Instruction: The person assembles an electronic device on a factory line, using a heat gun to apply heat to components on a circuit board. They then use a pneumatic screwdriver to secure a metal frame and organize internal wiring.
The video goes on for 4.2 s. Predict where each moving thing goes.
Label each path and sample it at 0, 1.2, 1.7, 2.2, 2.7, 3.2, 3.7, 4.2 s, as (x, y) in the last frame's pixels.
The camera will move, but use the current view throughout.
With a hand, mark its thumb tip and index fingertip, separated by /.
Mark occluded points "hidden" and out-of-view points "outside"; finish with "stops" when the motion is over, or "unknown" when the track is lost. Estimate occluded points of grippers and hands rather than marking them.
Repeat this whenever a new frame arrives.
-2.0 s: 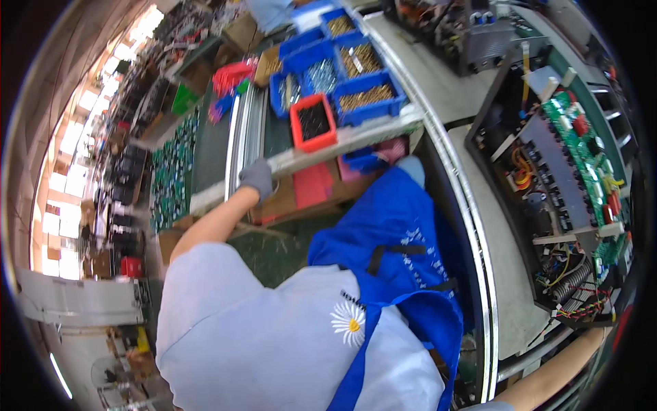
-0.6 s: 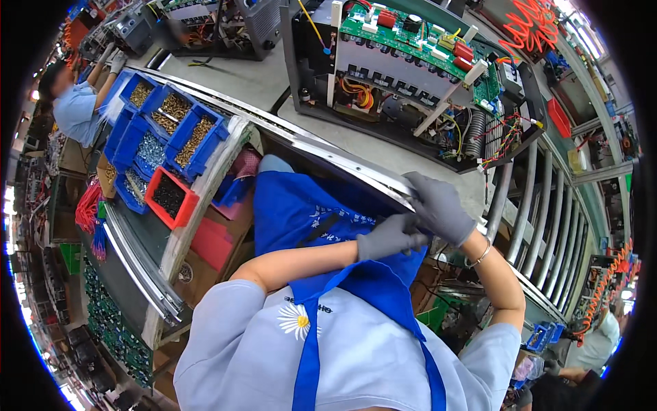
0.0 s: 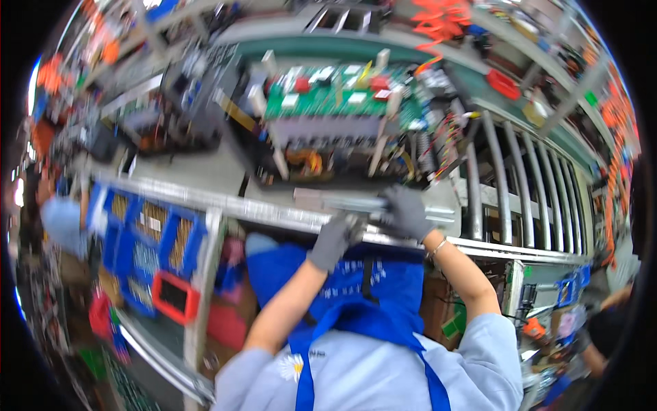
long silver metal rail: (375, 213) (356, 216) (356, 218) (360, 223) (356, 225) (350, 221) (350, 221) (338, 216)
left hand: (349, 219)/(356, 213) (350, 213)/(359, 218) (355, 216)/(363, 222) (359, 218)/(370, 225) (360, 223)/(372, 228) (360, 221)/(369, 229) (357, 224)/(363, 225) (357, 221)/(366, 225)
right hand: (374, 216)/(384, 197) (361, 220)/(368, 216) (366, 221)/(370, 215) (370, 226)/(371, 215) (369, 230)/(373, 220) (368, 227)/(372, 218) (365, 225)/(367, 215) (367, 222)/(369, 213)

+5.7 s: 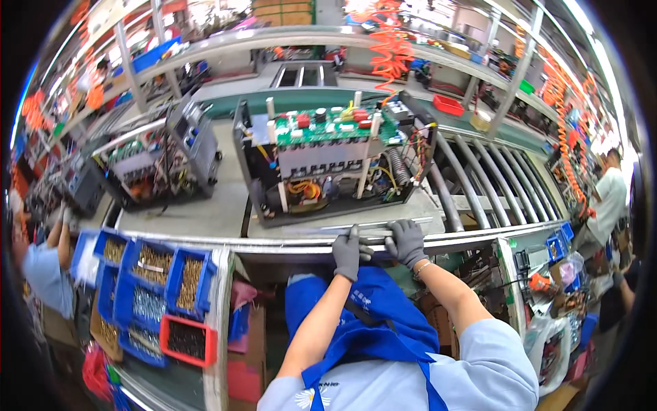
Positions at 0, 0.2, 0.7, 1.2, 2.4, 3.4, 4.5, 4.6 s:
long silver metal rail: (364, 235) (354, 235) (355, 237) (356, 190) (315, 149) (314, 146) (351, 117) (346, 118)
left hand: (355, 225)/(362, 236) (354, 226)/(362, 240) (347, 232)/(352, 241) (310, 193)/(320, 203) (262, 169)/(259, 160) (253, 172)/(261, 169) (332, 106)/(339, 116) (330, 108)/(338, 118)
right hand: (389, 239)/(392, 225) (387, 240)/(391, 226) (383, 244)/(387, 229) (383, 198)/(389, 171) (409, 127)/(406, 120) (403, 135)/(402, 133) (389, 176)/(384, 165) (377, 147)/(373, 132)

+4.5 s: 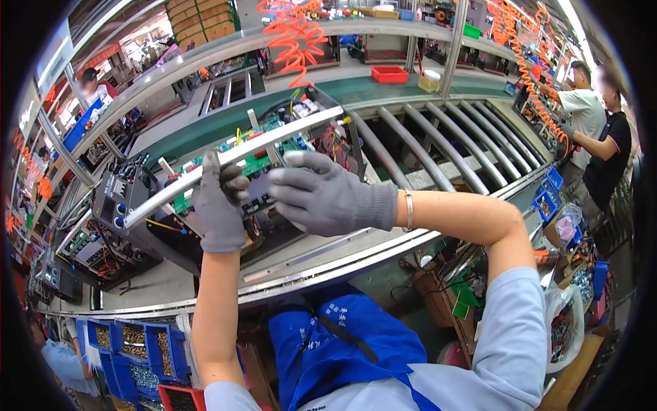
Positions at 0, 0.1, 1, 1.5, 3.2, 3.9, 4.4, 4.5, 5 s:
long silver metal rail: (234, 154) (231, 157) (231, 149) (234, 153) (270, 73) (226, 147) (221, 158) (220, 157) (227, 159)
yellow wire with blue connector: (164, 225) (164, 225) (139, 230) (182, 248) hidden (163, 232) stops
left hand: (205, 153)/(222, 158) (206, 154)/(224, 159) (177, 226)/(159, 216) (203, 269)/(201, 257) (181, 204)/(117, 204) (176, 202)/(134, 210) (173, 206)/(132, 210) (172, 206)/(131, 213) (170, 208)/(133, 215)
right hand: (298, 213)/(287, 203) (267, 186)/(252, 172) (242, 150)/(238, 140) (238, 156)/(235, 145) (286, 90)/(282, 85) (227, 157)/(225, 140) (225, 166)/(218, 152) (221, 169)/(216, 153) (228, 165)/(223, 154)

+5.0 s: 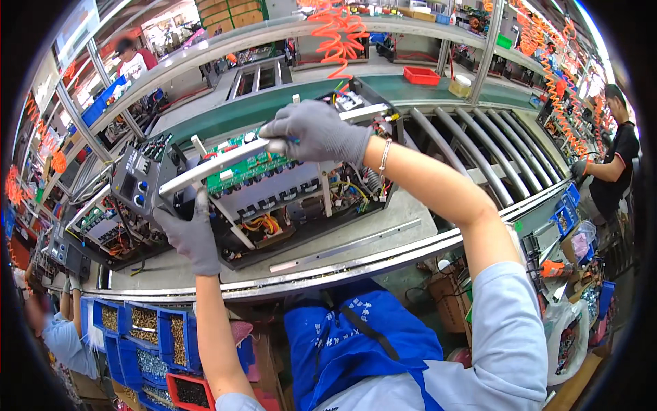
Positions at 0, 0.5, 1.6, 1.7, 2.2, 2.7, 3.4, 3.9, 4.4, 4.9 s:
left hand: (203, 189)/(159, 194) (167, 240)/(136, 229) (344, 298)/(331, 276) (344, 301)/(338, 279) (312, 307)/(280, 291) (153, 318)/(143, 307) (153, 314)/(151, 316) (142, 315)/(140, 313) (139, 310)/(137, 311) (167, 302)/(172, 298)
right hand: (273, 149)/(267, 138) (264, 159)/(256, 131) (324, 287)/(317, 268) (324, 289)/(315, 270) (326, 279)/(319, 272) (324, 275)/(317, 272) stops

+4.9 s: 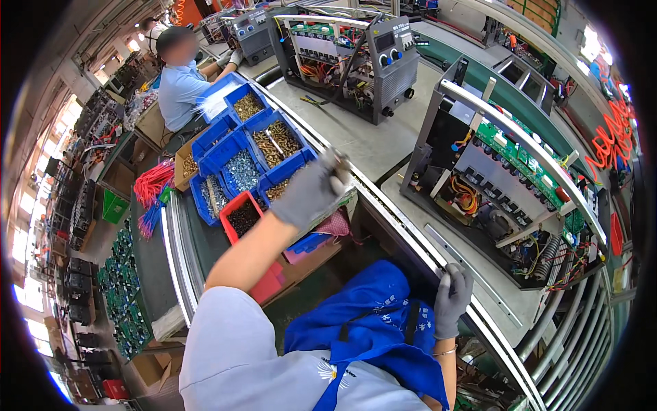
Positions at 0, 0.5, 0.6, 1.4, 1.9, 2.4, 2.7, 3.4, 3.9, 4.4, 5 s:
small brass screw: hidden hidden hidden hidden (411, 285) (481, 118) (480, 110) hidden hidden hidden hidden
left hand: (331, 154)/(338, 156) (419, 282)/(412, 298) (416, 281)/(409, 298) (411, 285)/(401, 301) (403, 279)/(398, 297) (386, 282)/(395, 279) (389, 283)/(396, 277) (441, 239)/(437, 252) (505, 243)/(488, 261) (549, 230)/(576, 176) (553, 209)/(574, 174)
right hand: (446, 276)/(449, 268) (418, 293)/(422, 284) (412, 295)/(417, 288) (403, 302)/(410, 299) (409, 292)/(415, 285) (478, 128)/(487, 129) (471, 119)/(489, 124) (461, 245)/(466, 235) (499, 274)/(504, 266) (574, 222)/(578, 217) (573, 212)/(578, 213)

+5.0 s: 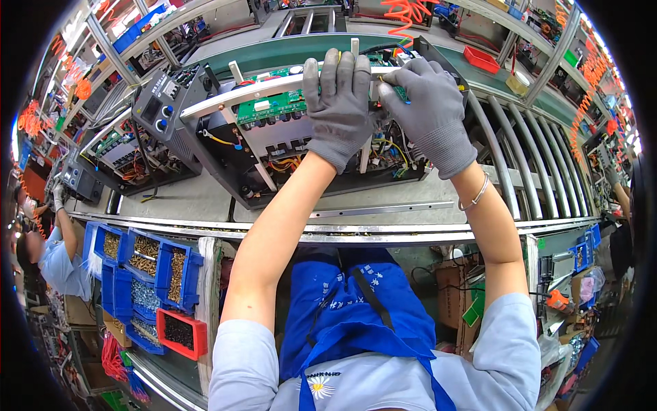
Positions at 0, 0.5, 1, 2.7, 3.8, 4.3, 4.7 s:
pneumatic screwdriver with orange hose: hidden hidden hidden hidden (493, 177) (455, 218) (453, 257)
left hand: (375, 102)/(360, 59) (377, 102)/(360, 61) (374, 94)/(362, 63) (164, 17)/(151, 3) (171, 325)/(170, 322) (246, 275)/(249, 261) (317, 256)/(334, 259)
right hand: (384, 88)/(394, 83) (385, 87)/(396, 82) (383, 88)/(395, 79) (425, 121)/(426, 118) (502, 165)/(488, 141) (468, 244)/(480, 202) (417, 279)/(421, 239)

